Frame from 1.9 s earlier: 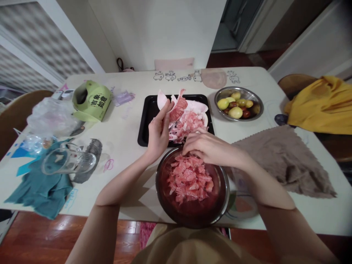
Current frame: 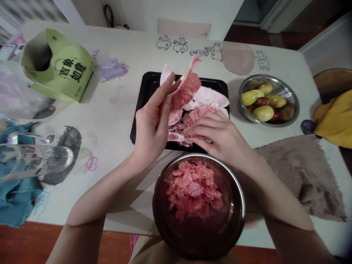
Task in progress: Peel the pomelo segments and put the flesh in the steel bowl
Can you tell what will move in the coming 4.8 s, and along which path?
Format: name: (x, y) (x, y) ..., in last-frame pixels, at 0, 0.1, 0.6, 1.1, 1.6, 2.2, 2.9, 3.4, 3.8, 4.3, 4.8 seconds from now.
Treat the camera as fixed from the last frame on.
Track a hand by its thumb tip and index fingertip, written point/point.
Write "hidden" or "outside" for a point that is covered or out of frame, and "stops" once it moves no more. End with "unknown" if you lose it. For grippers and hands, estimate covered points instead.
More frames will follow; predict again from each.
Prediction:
pink pomelo segment: (186, 88) (182, 84) (178, 83) (179, 84) (179, 84) (178, 84) (188, 89) (190, 92) (193, 93) (195, 96) (197, 97)
left hand: (176, 98)/(186, 74) (170, 95)/(183, 68) (173, 92)/(182, 63) (170, 94)/(186, 67) (170, 95)/(185, 65) (168, 96)/(185, 64) (176, 102)/(181, 70) (179, 104)/(183, 75) (178, 104)/(185, 76) (182, 108)/(189, 77) (182, 108)/(191, 80)
right hand: (190, 137)/(186, 137) (178, 141)/(177, 136) (173, 128)/(175, 132) (173, 137)/(168, 140) (174, 137)/(170, 140) (175, 134)/(171, 138) (206, 126)/(206, 128) (212, 127)/(211, 128) (211, 150)/(212, 152) (212, 130)/(205, 126) (210, 126)/(205, 127)

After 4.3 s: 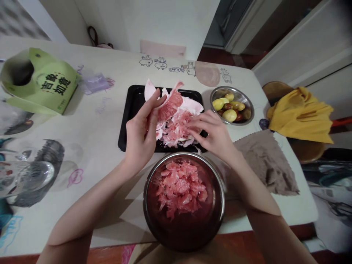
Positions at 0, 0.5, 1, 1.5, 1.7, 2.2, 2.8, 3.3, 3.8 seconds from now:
pink pomelo segment: (171, 104) (172, 105) (171, 106) (179, 117) (183, 118) (186, 118) (185, 118) (184, 118) (172, 111)
left hand: (161, 113)/(165, 91) (161, 114)/(166, 93) (162, 113)/(165, 92) (167, 124)/(185, 118) (169, 127)/(188, 119) (171, 128)/(190, 122) (170, 128)/(190, 122) (169, 126)/(186, 123) (165, 116)/(172, 109)
right hand: (190, 130)/(184, 128) (189, 128)/(185, 129) (190, 128)/(188, 129) (191, 120)/(192, 120) (190, 120)/(190, 120) (193, 118)/(192, 119) (195, 118)/(194, 121) (199, 117)/(199, 119) (178, 169)/(175, 173)

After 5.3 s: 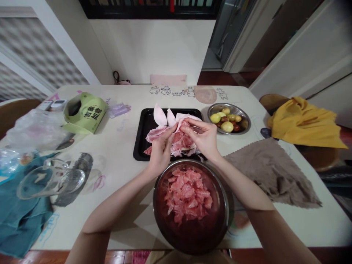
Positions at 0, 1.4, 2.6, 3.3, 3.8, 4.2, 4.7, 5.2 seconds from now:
pink pomelo segment: (179, 131) (174, 135) (174, 134) (175, 135) (173, 131) (175, 134) (172, 131) (172, 130)
left hand: (175, 135)/(180, 125) (172, 131)/(175, 130) (176, 133)/(173, 126) (177, 136)/(172, 128) (172, 131)/(167, 124) (175, 134)/(170, 128) (171, 129)/(165, 124) (172, 131)/(167, 124)
right hand: (180, 127)/(182, 121) (173, 138)/(172, 130) (176, 133)/(175, 123) (178, 137)/(175, 135) (181, 133)/(180, 135) (180, 133)/(178, 134) (184, 130)/(179, 131) (180, 134)/(175, 132)

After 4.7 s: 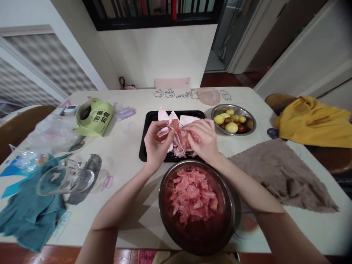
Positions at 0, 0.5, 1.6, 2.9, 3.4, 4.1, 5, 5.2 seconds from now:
pink pomelo segment: (177, 132) (177, 131) (172, 127) (186, 135) (201, 150) (183, 154) (195, 170) (177, 163)
left hand: (175, 130)/(169, 125) (176, 132)/(172, 126) (171, 128)/(164, 123) (181, 141)/(187, 130) (196, 161)/(204, 142) (186, 158)/(183, 138) (192, 178)/(193, 158) (183, 166)/(182, 146)
right hand: (188, 131)/(183, 133) (185, 135)/(179, 133) (186, 134)/(190, 140) (186, 138)/(188, 129) (200, 154)/(204, 147) (195, 140)/(195, 140) (217, 174)/(213, 173) (204, 153)/(201, 157)

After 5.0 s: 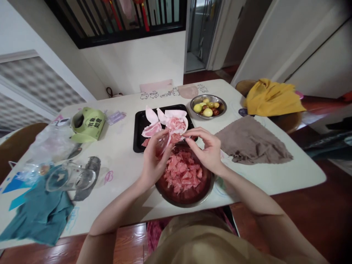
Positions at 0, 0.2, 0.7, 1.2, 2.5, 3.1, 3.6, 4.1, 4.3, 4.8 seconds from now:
pink pomelo segment: (172, 139) (159, 137) (157, 138) (164, 140) (182, 150) (179, 149) (176, 144) (173, 146) stops
left hand: (171, 146)/(170, 131) (164, 139)/(161, 125) (163, 139)/(160, 125) (170, 142)/(168, 130) (179, 153)/(181, 146) (182, 155)/(179, 145) (180, 151)/(174, 138) (173, 145)/(173, 134) (173, 144)/(168, 133) (175, 144)/(167, 131)
right hand: (188, 139)/(184, 137) (183, 131)/(180, 135) (180, 129)/(181, 131) (189, 135)/(183, 138) (184, 151)/(180, 141) (188, 151)/(181, 141) (188, 151)/(183, 143) (189, 153)/(184, 147) (187, 152)/(181, 146) (181, 156)/(178, 146)

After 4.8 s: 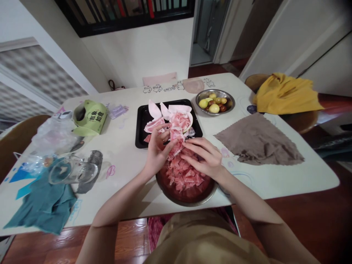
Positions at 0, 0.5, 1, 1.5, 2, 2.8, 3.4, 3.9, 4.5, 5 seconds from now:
pink pomelo segment: (176, 143) (182, 148) (179, 149) (178, 147) (177, 147) (171, 135) (185, 139) (178, 136) (184, 140) (177, 139)
left hand: (180, 141)/(171, 127) (188, 153)/(186, 141) (186, 154)/(188, 144) (184, 151)/(187, 144) (181, 149)/(188, 144) (174, 136)/(173, 124) (181, 146)/(183, 131) (172, 140)/(175, 126) (177, 145)/(183, 132) (169, 139)/(173, 124)
right hand: (185, 154)/(183, 144) (192, 146)/(187, 140) (193, 143)/(190, 146) (194, 141)/(192, 142) (189, 145)/(187, 143) (189, 144)/(184, 143) (190, 145)/(188, 145) (189, 147)/(185, 147) (191, 143)/(191, 144) (191, 147)/(184, 148)

